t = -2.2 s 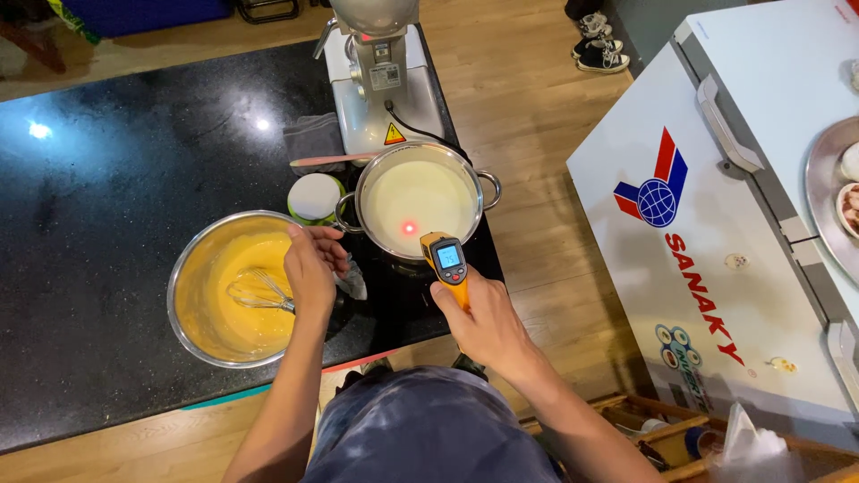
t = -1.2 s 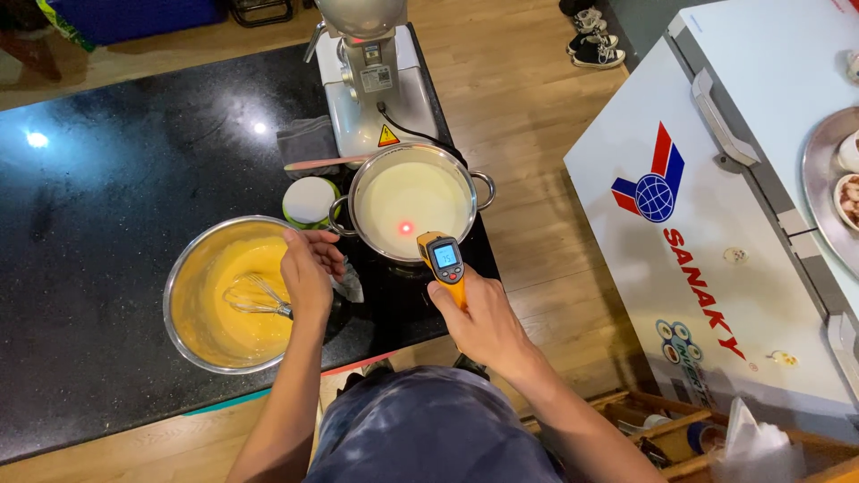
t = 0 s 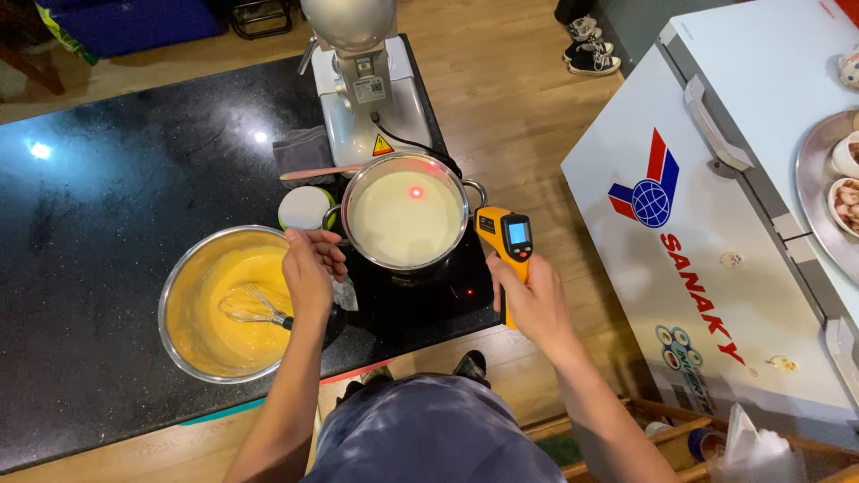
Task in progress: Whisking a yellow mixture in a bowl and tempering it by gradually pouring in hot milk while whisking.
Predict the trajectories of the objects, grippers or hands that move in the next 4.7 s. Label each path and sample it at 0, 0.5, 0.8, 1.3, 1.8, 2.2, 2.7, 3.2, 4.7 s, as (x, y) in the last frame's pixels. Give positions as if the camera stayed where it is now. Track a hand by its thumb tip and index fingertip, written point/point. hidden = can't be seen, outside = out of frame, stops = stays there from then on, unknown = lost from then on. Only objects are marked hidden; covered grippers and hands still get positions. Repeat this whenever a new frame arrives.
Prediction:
orange infrared thermometer: (510, 247) (503, 247) (501, 247) (496, 248) (490, 248) (489, 249) (552, 263) outside outside
left hand: (287, 231)/(335, 240) (287, 230)/(334, 239) (287, 231)/(335, 240) (289, 232)/(336, 240) (298, 227)/(344, 238) (322, 219)/(371, 231) (447, 215)/(454, 216) (595, 220)/(597, 242) (599, 243)/(600, 265)
right hand: (494, 260)/(489, 268) (487, 260)/(487, 269) (485, 262)/(485, 272) (480, 261)/(482, 273) (477, 265)/(478, 274) (476, 264)/(477, 273) (548, 272)/(525, 264) outside outside

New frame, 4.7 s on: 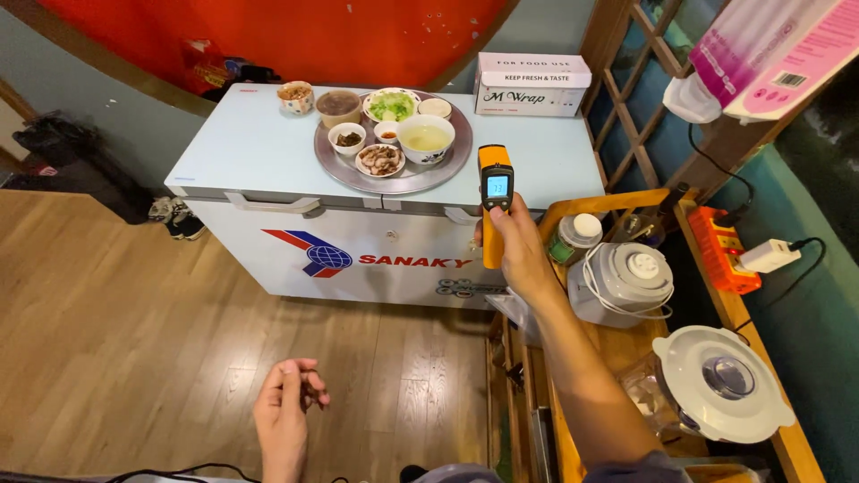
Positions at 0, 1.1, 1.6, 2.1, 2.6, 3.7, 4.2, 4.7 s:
orange infrared thermometer: (495, 199) (346, 334) (336, 344) (330, 350) (325, 352) (345, 353) (348, 348) (492, 164)
left hand: (290, 364)/(315, 367) (282, 387)/(308, 387) (276, 391)/(304, 391) (264, 391)/(297, 388) (259, 398)/(293, 392) (258, 401)/(292, 395) (259, 396)/(293, 392) (252, 368)/(281, 366)
right hand: (497, 209)/(484, 206) (357, 345)/(335, 336) (347, 354)/(322, 347) (341, 365)/(318, 352) (324, 392)/(314, 363) (362, 343)/(327, 372) (365, 329)/(346, 359) (479, 189)/(501, 159)

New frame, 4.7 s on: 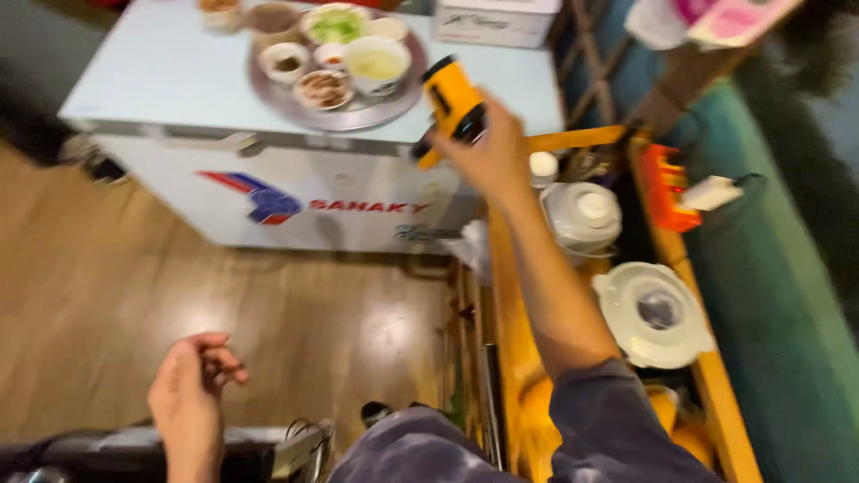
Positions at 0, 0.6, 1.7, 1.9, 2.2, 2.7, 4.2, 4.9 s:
orange infrared thermometer: (450, 107) (618, 143) hidden hidden hidden hidden hidden hidden
left hand: (188, 344)/(224, 339) (254, 315)/(281, 316) (151, 407)/(184, 393) outside/(122, 480) outside outside outside outside
right hand: (435, 137)/(459, 102) (614, 158)/(636, 130) (332, 205)/(333, 201) (190, 387)/(188, 379) outside (124, 458)/(149, 460) outside outside

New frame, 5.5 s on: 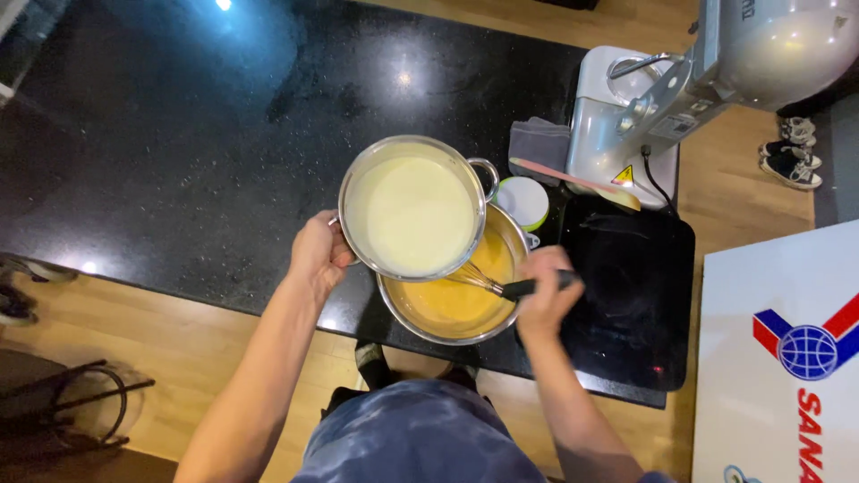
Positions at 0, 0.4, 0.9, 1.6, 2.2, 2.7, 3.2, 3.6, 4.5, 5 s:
wire whisk with black handle: (497, 287) (493, 284) (486, 287) (491, 280) (482, 290) (482, 292) (491, 275) (510, 273) (499, 289) (492, 319)
right hand: (541, 256)/(529, 267) (511, 280)/(506, 270) (497, 302)/(484, 276) (507, 286)/(515, 272) (484, 314)/(500, 299) (485, 313)/(500, 304) (503, 281)/(521, 273) (548, 270)/(535, 276) (531, 298)/(541, 291) (525, 348)/(534, 333)

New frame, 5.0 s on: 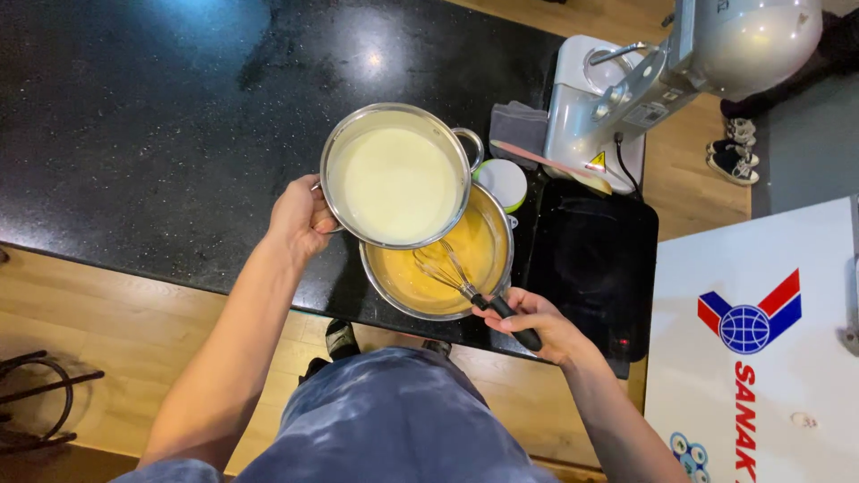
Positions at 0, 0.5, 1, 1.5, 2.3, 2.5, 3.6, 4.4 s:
wire whisk with black handle: (471, 295) (484, 289) (484, 292) (479, 278) (463, 251) (464, 249) (457, 261) (453, 257)
right hand: (503, 323)/(512, 309) (507, 328)/(524, 313) (498, 327)/(517, 316) (504, 303)/(517, 293) (487, 266)/(493, 252) (487, 262)/(495, 250) (489, 270)/(486, 272) (477, 281)/(489, 271)

